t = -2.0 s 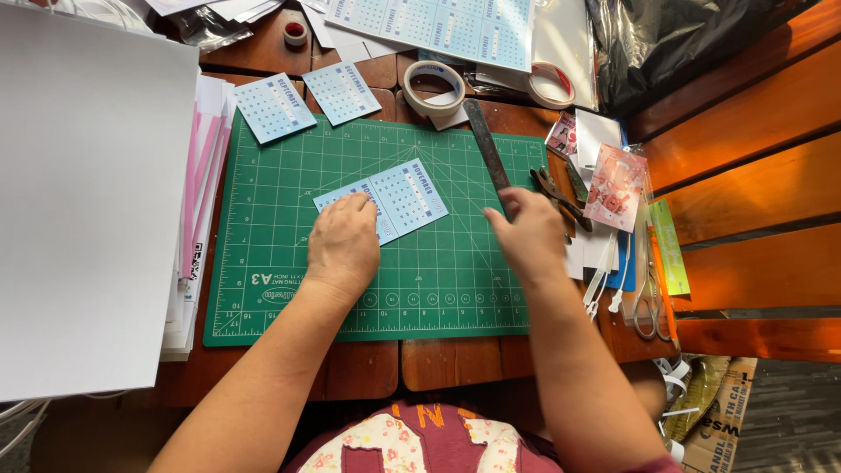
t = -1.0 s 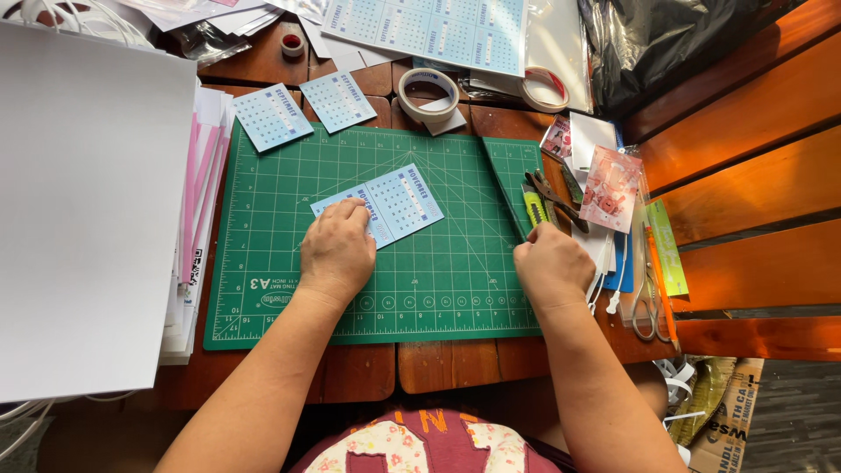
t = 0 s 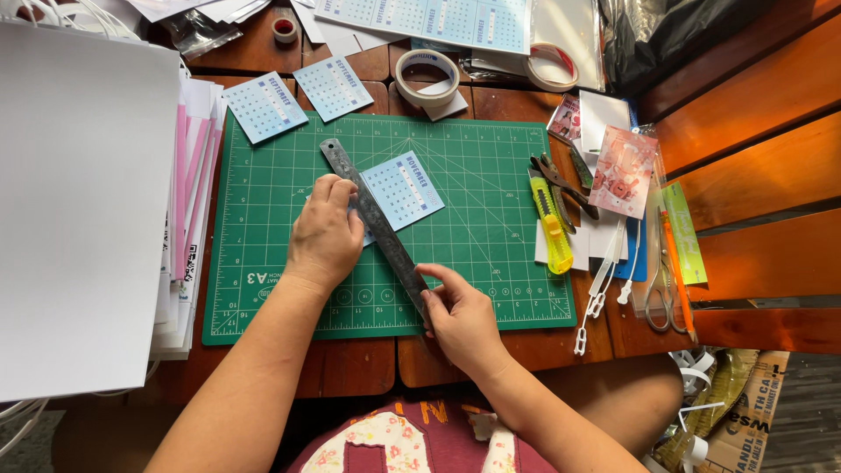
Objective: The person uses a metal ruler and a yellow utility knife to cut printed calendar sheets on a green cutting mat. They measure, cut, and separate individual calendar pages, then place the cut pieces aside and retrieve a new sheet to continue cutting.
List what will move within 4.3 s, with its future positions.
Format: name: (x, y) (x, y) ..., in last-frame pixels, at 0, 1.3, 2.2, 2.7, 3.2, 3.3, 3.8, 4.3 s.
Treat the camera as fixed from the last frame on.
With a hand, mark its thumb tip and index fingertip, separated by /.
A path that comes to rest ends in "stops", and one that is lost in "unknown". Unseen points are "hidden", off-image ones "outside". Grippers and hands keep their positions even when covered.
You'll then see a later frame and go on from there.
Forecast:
metal ruler: (384, 236) (394, 254) (397, 251) (397, 250) (398, 250) (398, 251) (397, 251) (393, 258)
blue November calendar card: (360, 231) (354, 223) (355, 224) (356, 223) (357, 224) (357, 224) (357, 225) (312, 201)
left hand: (353, 216)/(353, 196) (380, 234)/(358, 187) stops
right hand: (427, 294)/(418, 273) (429, 306)/(418, 280) (431, 304)/(420, 278) (432, 303)/(420, 279) (432, 304)/(420, 278) (432, 304)/(420, 278) (431, 303)/(420, 279) (445, 306)/(435, 280)

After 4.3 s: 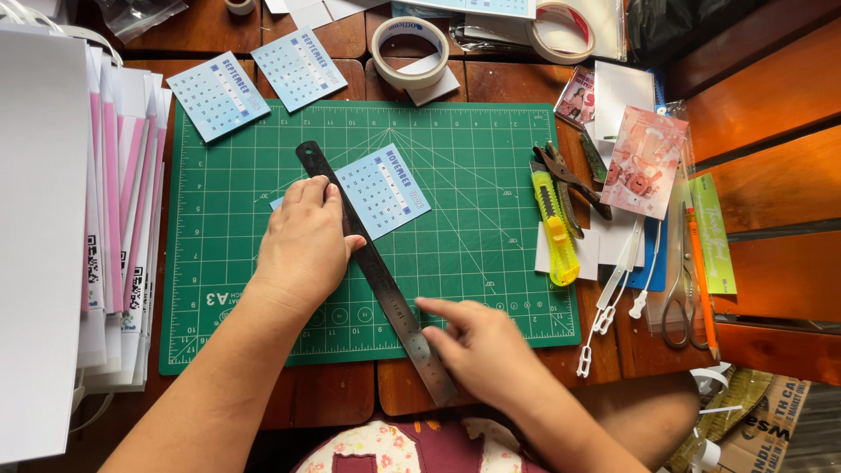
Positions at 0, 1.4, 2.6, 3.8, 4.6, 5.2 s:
metal ruler: (374, 267) (365, 265) (307, 170) (359, 258) (358, 259) (359, 273)
yellow utility knife: (555, 226) (487, 233) (327, 202) (349, 249) (369, 282) (500, 219)
blue November calendar card: (279, 205) (243, 210) (246, 211) hidden hidden (282, 256)
left hand: (361, 244)/(331, 185) (362, 242)/(333, 193) (346, 219)/(335, 193) (358, 242)/(332, 194) (356, 242)/(330, 195) (351, 244)/(325, 197)
right hand: (429, 328)/(420, 295) (476, 235)/(488, 199) (347, 228)/(336, 187) (373, 278)/(361, 236) (396, 314)/(380, 271) (509, 222)/(516, 210)

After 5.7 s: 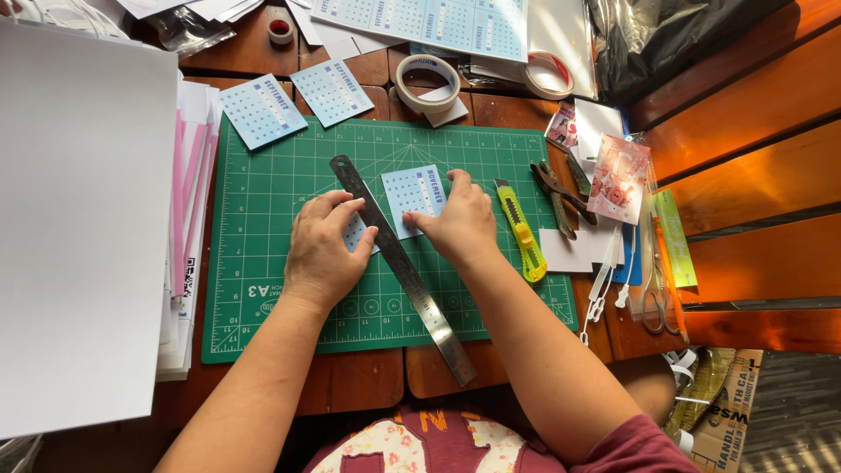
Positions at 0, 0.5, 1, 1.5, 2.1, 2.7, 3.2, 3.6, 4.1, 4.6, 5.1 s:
blue November calendar card: (414, 200) (410, 198) (402, 187) (365, 212) (346, 196) (350, 205) (344, 198) (349, 198) (345, 196) (322, 184) (353, 176)
blue September calendar card: (331, 92) (331, 92) (331, 92) (331, 92) (325, 90) (330, 77) (399, 185) (404, 194) (403, 203) (443, 200) (405, 205)
left hand: (376, 232)/(362, 204) (374, 233)/(364, 207) (367, 228)/(359, 201) (373, 232)/(357, 206) (356, 210)/(345, 214) (356, 209)/(349, 214) (329, 186)/(347, 191) (356, 202)/(357, 195) (357, 209)/(356, 204) (332, 194)/(327, 192) (338, 200)/(342, 192)
right hand: (409, 215)/(453, 178) (403, 219)/(438, 184) (410, 202)/(423, 168) (385, 203)/(377, 190) (318, 109)/(369, 78) (342, 83)/(354, 67) (423, 178)/(414, 143) (427, 184)/(424, 153) (425, 192)/(426, 162) (465, 195)/(465, 167) (428, 203)/(429, 190)

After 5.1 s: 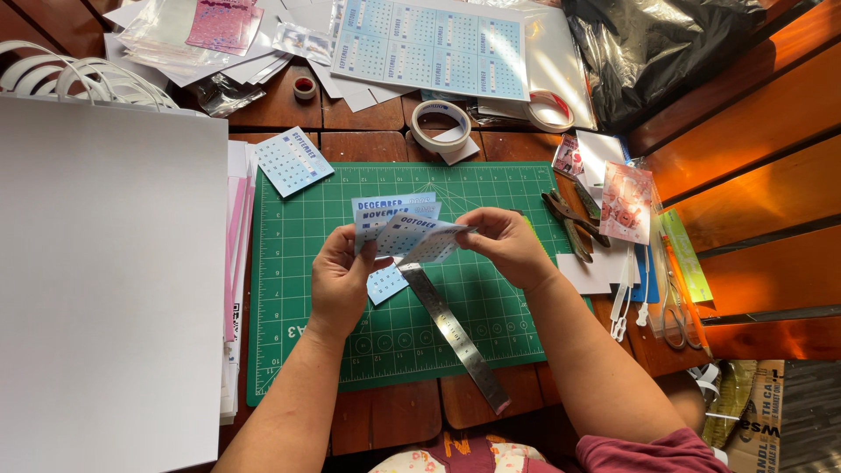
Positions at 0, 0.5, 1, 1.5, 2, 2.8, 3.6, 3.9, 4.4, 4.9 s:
metal ruler: (431, 300) (431, 300) (431, 300) (431, 300) (431, 300) (431, 300) (431, 300) (431, 300) (428, 293) (455, 272)
blue November calendar card: (392, 221) (417, 236) hidden hidden hidden hidden hidden hidden hidden hidden
blue November calendar card: (384, 281) (384, 281) (384, 281) (384, 281) (384, 281) (384, 281) (384, 281) (382, 267) (384, 265) (391, 259)
blue September calendar card: (434, 242) (442, 245) (480, 259) (484, 262) (484, 262) (472, 285) (459, 292) (457, 204) (452, 200) (452, 200)
left hand: (373, 242)/(376, 234) (407, 265)/(403, 241) (457, 270)/(448, 222) (459, 269)/(481, 242) (460, 263)/(482, 246) (458, 270)/(470, 243) (445, 276)/(457, 258) (386, 272)/(354, 225) (391, 282)/(350, 241) (384, 271)/(360, 226)
right hand: (454, 239)/(454, 227) (453, 247)/(475, 232) (492, 271)/(512, 226) (492, 266)/(496, 251) (488, 267)/(506, 240) (510, 273)/(510, 243) (493, 278)/(497, 258) (490, 207)/(496, 195) (431, 291)/(437, 259) (457, 285)/(452, 272)

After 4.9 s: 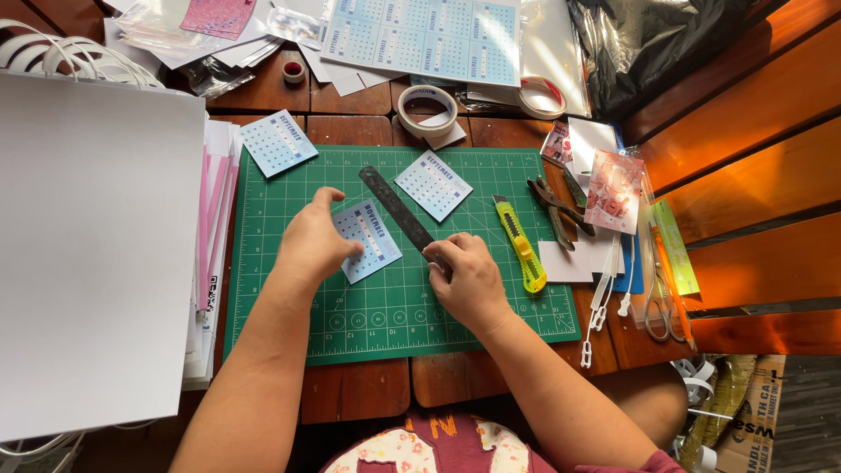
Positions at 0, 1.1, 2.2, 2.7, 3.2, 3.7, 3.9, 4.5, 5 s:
metal ruler: (431, 255) (424, 232) stops
blue November calendar card: (365, 239) (383, 231) (385, 233) (396, 234) (397, 265) (397, 269) (394, 273) (396, 270) (425, 245)
blue September calendar card: (279, 143) (279, 143) (279, 143) (279, 143) (279, 133) (283, 133) (314, 151) (297, 149) (399, 241)
left hand: (361, 252)/(340, 207) (370, 238)/(347, 200) (375, 241)/(363, 227) (391, 254)/(382, 247) (300, 167)/(296, 141) (291, 150)/(285, 149) (289, 122)/(283, 116) (286, 125)/(270, 109) (380, 233)/(381, 225)
right hand: (432, 268)/(427, 255) (416, 240)/(416, 210) (414, 241)/(417, 219) (425, 242)/(439, 211) (423, 272)/(432, 243) (420, 275)/(427, 247) (419, 279)/(425, 251) (422, 278)/(425, 253) (446, 260)/(434, 252)

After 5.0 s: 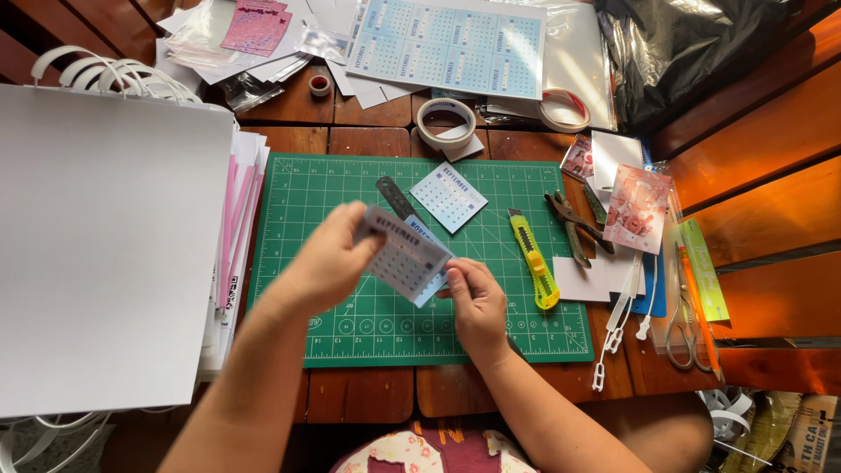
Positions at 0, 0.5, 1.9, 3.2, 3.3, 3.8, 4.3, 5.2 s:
blue November calendar card: (430, 256) (408, 272) hidden hidden hidden hidden hidden hidden
blue September calendar card: (448, 197) (448, 197) (448, 197) (440, 195) (440, 196) (440, 193) (366, 125) (278, 120)
blue September calendar card: (401, 252) (406, 270) (364, 237) (300, 194) stops
left hand: (385, 244)/(387, 235) (382, 273)/(389, 241) (333, 266)/(314, 253) (356, 265)/(342, 259) (356, 265)/(341, 259) (358, 266)/(343, 259) (359, 266)/(348, 259) (366, 266)/(356, 254)
right hand: (452, 272)/(441, 264) (439, 276)/(433, 256) (395, 219)/(391, 210) (445, 220)/(476, 186) (447, 221)/(475, 187) (445, 217)/(467, 182) (401, 124)/(388, 115) (413, 71)/(410, 50)

